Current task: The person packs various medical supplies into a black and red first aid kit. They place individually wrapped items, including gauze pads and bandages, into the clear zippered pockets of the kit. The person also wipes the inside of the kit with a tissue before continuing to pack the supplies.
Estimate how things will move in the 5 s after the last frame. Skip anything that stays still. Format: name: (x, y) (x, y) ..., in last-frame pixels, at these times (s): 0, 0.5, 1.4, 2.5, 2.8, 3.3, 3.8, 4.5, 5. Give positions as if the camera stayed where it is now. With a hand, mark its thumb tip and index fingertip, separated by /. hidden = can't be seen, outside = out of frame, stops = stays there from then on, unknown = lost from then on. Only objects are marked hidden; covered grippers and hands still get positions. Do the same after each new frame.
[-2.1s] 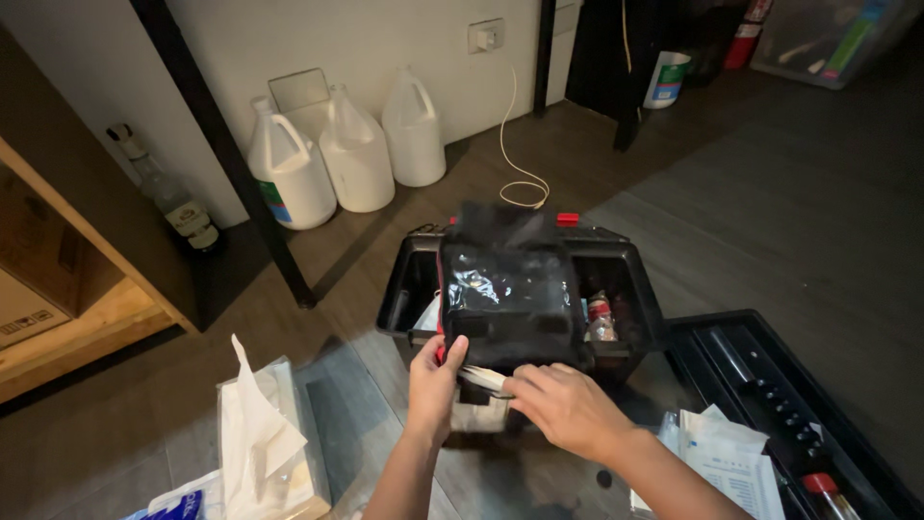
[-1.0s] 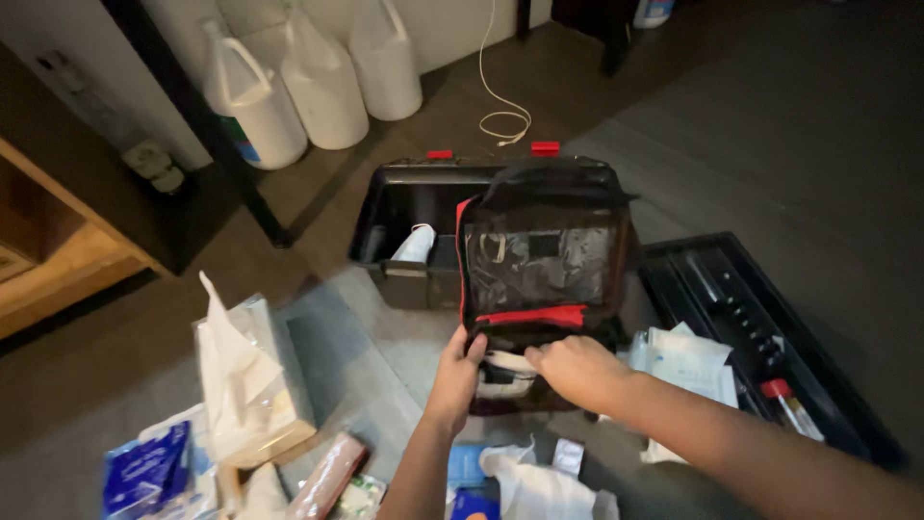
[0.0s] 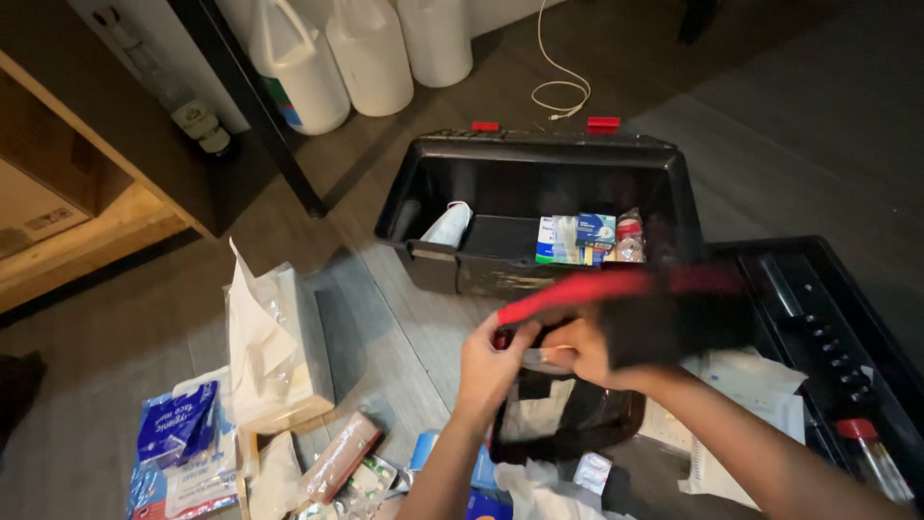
black and red first aid pouch: (592, 354) (557, 274) (559, 264) (559, 265) (560, 265) (561, 265) (561, 258) stops
bunch of wrapped gauze pads: (546, 360) (530, 353) (557, 332) (579, 320) (579, 320) (579, 320) (579, 320) hidden hidden
flat white gauze packet: (751, 412) (751, 412) (751, 412) (735, 415) (745, 410) (669, 316) (600, 314) (560, 328) (563, 321)
left hand: (531, 326)/(525, 318) (493, 297)/(513, 303) (505, 297)/(532, 297) (501, 292)/(531, 291) (502, 288)/(532, 287) (505, 288)/(535, 291) (512, 289)/(539, 299) (506, 288)/(536, 296) (501, 286)/(534, 296)
right hand: (555, 352)/(546, 346) (546, 348)/(537, 342) (566, 314)/(582, 322) (710, 432)/(702, 352) (717, 384)/(706, 338) (699, 293)/(707, 279) (619, 312)/(617, 307) (570, 333)/(551, 322) (583, 325)/(566, 314)

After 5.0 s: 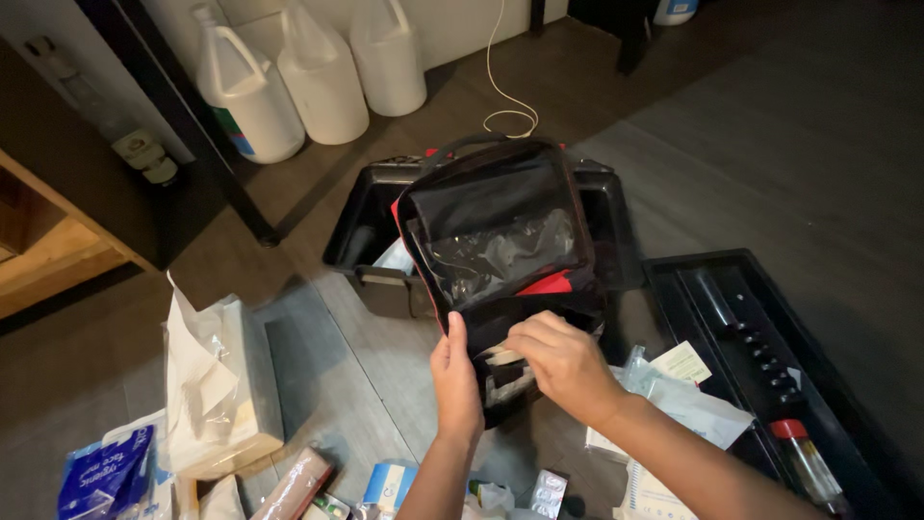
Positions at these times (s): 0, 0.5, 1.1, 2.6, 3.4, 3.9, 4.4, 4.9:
flat white gauze packet: (504, 351) (507, 352) (525, 354) stops
large white printed dressing packet: (658, 488) (658, 488) (684, 459) (612, 311) (574, 345) (570, 328) (554, 324) (500, 352)
right hand: (528, 353)/(511, 343) (535, 353)/(514, 339) (656, 416)/(653, 366) (674, 281)/(658, 267) (602, 295)/(603, 284) (613, 292)/(610, 282) (610, 290)/(600, 281) (534, 342)/(515, 335)

